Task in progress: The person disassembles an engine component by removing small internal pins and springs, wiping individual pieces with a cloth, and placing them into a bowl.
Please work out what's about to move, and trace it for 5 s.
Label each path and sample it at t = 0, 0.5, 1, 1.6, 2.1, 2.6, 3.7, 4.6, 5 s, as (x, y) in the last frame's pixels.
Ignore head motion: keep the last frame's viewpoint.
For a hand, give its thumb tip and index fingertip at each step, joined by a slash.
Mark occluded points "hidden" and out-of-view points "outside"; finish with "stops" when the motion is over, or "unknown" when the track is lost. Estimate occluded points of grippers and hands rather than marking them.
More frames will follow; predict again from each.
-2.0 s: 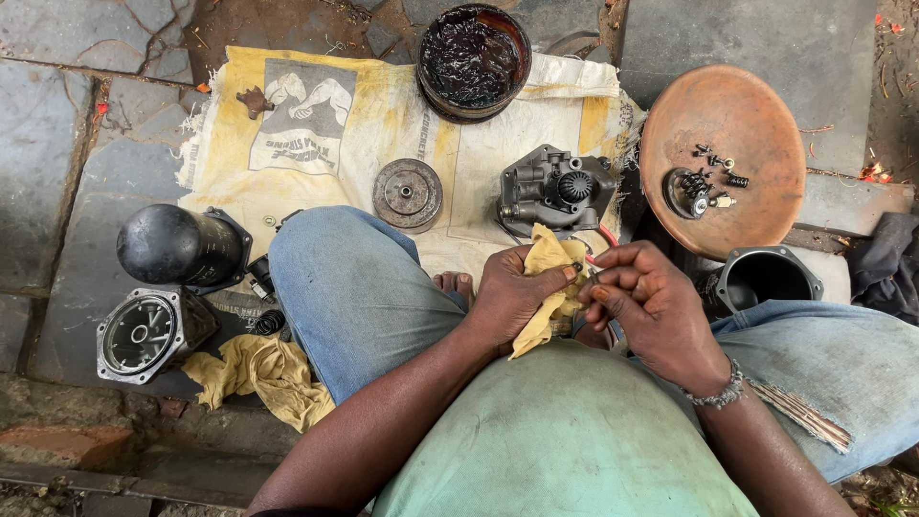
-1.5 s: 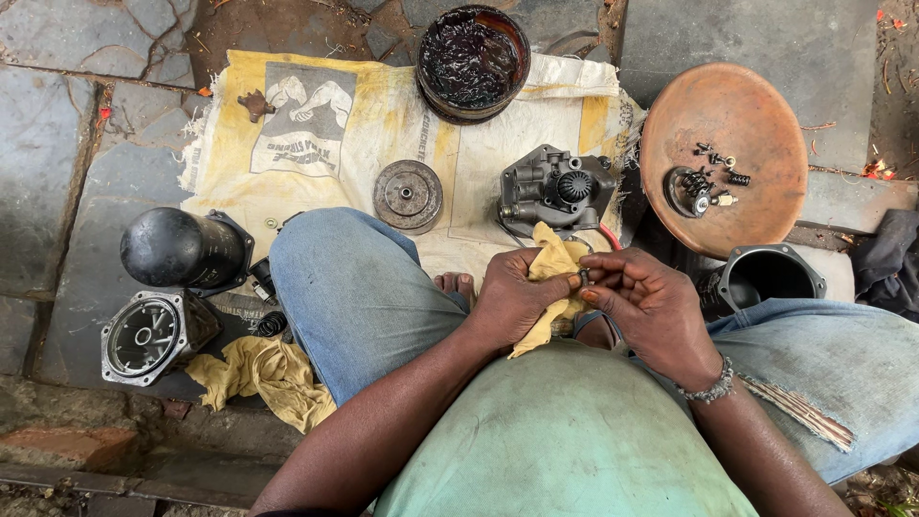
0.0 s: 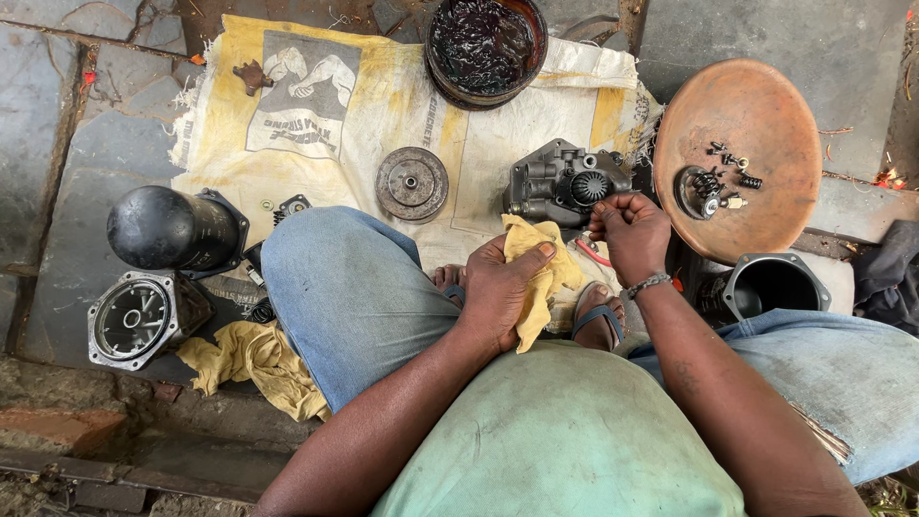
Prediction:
yellow wiping cloth: (541, 270) (541, 271) (535, 267) (535, 264) (528, 262) (529, 243) (553, 272) stops
small dark bolt: hidden hidden hidden hidden hidden (543, 264) (583, 257) hidden hidden
left hand: (548, 247)/(549, 243) (546, 247)/(549, 243) (521, 230)/(531, 230) (519, 228)/(531, 228) (496, 224)/(522, 221) (477, 203)/(546, 197) (566, 263)/(574, 248) (573, 277)/(571, 269) (575, 280)/(575, 273)
right hand: (599, 205)/(599, 208) (589, 216)/(593, 211) (588, 216)/(595, 220) (587, 213)/(598, 217) (584, 219)/(596, 217) (678, 214)/(685, 207) (597, 263)/(591, 245) (587, 268)/(585, 277) (586, 265)/(595, 281)

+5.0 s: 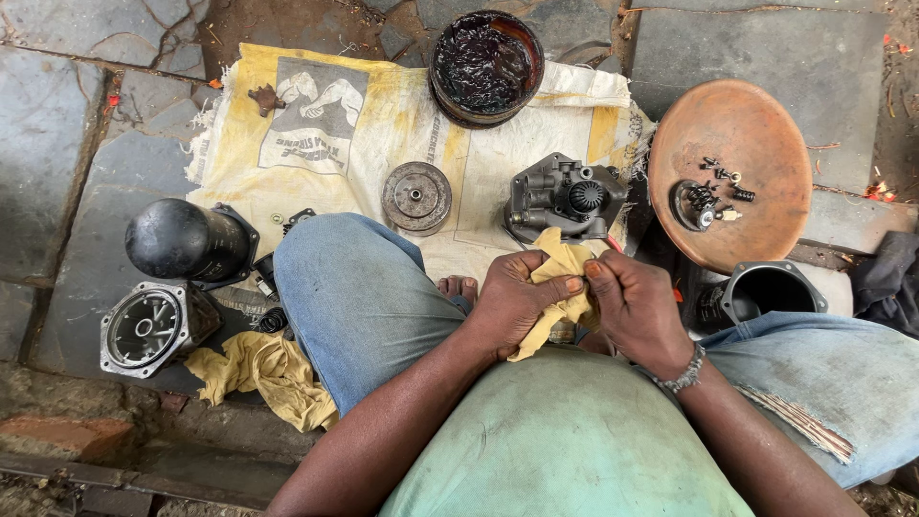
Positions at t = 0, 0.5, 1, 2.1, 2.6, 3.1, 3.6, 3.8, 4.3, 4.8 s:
yellow wiping cloth: (559, 280) (553, 306) (551, 303) (526, 284) (546, 273) (543, 290) (538, 292) (550, 299) stops
small dark bolt: hidden (578, 299) (578, 296) hidden hidden (567, 262) (571, 263) (567, 274) (571, 269) (569, 277)
left hand: (575, 282)/(575, 275) (571, 300)/(571, 293) (569, 293)/(568, 287) (515, 241)/(554, 244) (541, 254)/(560, 254) (544, 257)/(547, 257) (548, 267)/(540, 251) (561, 270)/(563, 271) (557, 270)/(562, 269) (557, 277)/(560, 271)
right hand: (585, 267)/(595, 283) (585, 306)/(584, 296) (584, 304)/(581, 289) (554, 269)/(547, 251) (578, 262)/(581, 248) (574, 268)/(569, 264) (581, 273)/(578, 262) (578, 281)/(574, 270) (580, 278)/(573, 262) (574, 291)/(574, 272)

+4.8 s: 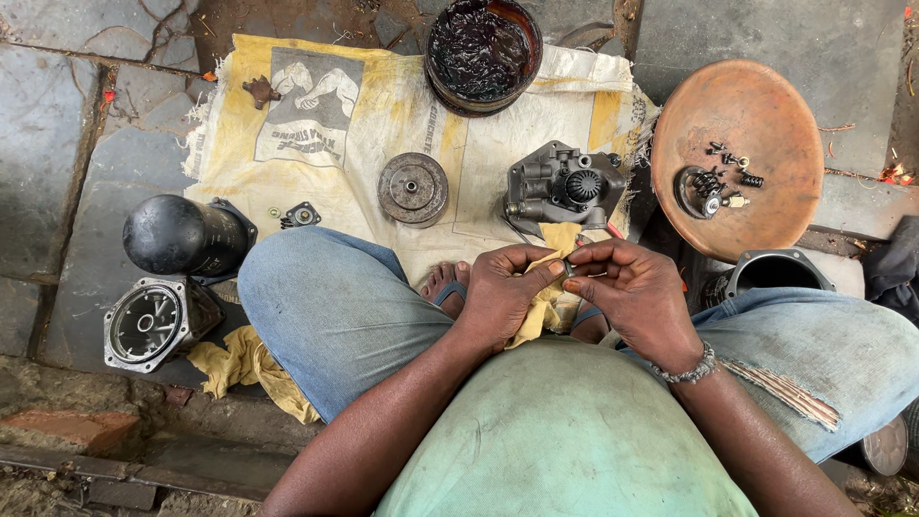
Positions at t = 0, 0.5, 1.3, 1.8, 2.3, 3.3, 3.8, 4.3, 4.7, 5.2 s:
yellow wiping cloth: (550, 284) (548, 296) (530, 285) (532, 281) (531, 281) (532, 280) (530, 279) (512, 250) stops
left hand: (556, 268)/(560, 262) (558, 266)/(561, 268) (530, 251)/(534, 256) (530, 247)/(537, 253) (529, 249)/(536, 253) (525, 244)/(535, 248) (526, 243)/(534, 247) (467, 204)/(517, 204) (461, 194)/(529, 200) (476, 209)/(532, 211)
right hand: (573, 282)/(573, 262) (571, 290)/(573, 267) (606, 171)/(600, 157) (601, 182)/(594, 173) (600, 185)/(593, 175) (600, 184)/(594, 171) (601, 184)/(592, 170) (601, 182)/(591, 169) (609, 174)/(610, 146) (525, 277)/(526, 259)

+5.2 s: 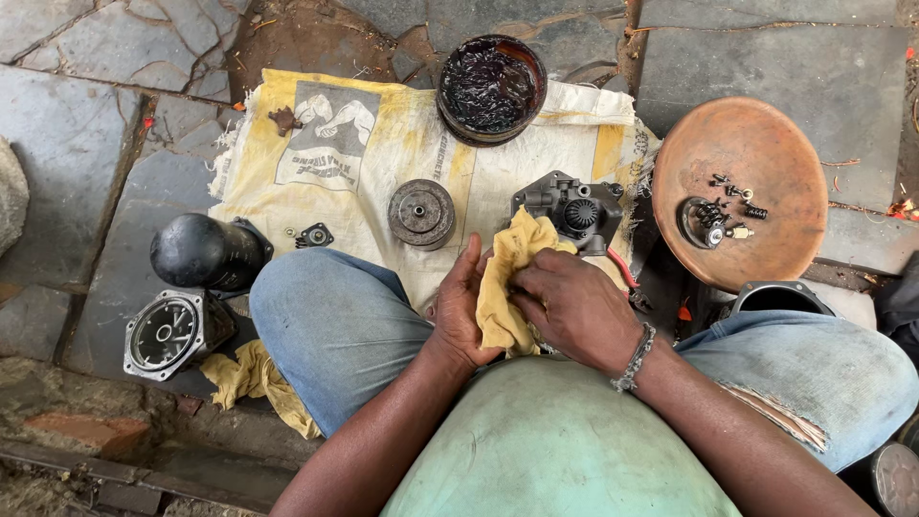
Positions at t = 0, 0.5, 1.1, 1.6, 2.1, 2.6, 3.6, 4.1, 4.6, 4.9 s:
yellow wiping cloth: (510, 280) (524, 285) (542, 302) (544, 325) (549, 318) (549, 312) (554, 299) (550, 298) (553, 302) (542, 305)
left hand: (471, 237)/(524, 240) (525, 269)/(538, 252) (553, 291)/(552, 286) (551, 304)/(551, 295) (555, 316)/(547, 309) (552, 306)/(553, 295) (545, 309)/(544, 294) (549, 306)/(546, 290) (555, 314)/(551, 294) (539, 313)/(532, 281)
right hand: (516, 303)/(517, 286) (535, 290)/(531, 292) (568, 295)/(561, 287) (569, 308)/(560, 296) (564, 294)/(566, 316) (566, 291)/(559, 307) (570, 286)/(565, 286) (561, 298)/(560, 289) (569, 293)/(568, 286) (593, 274)/(593, 267)

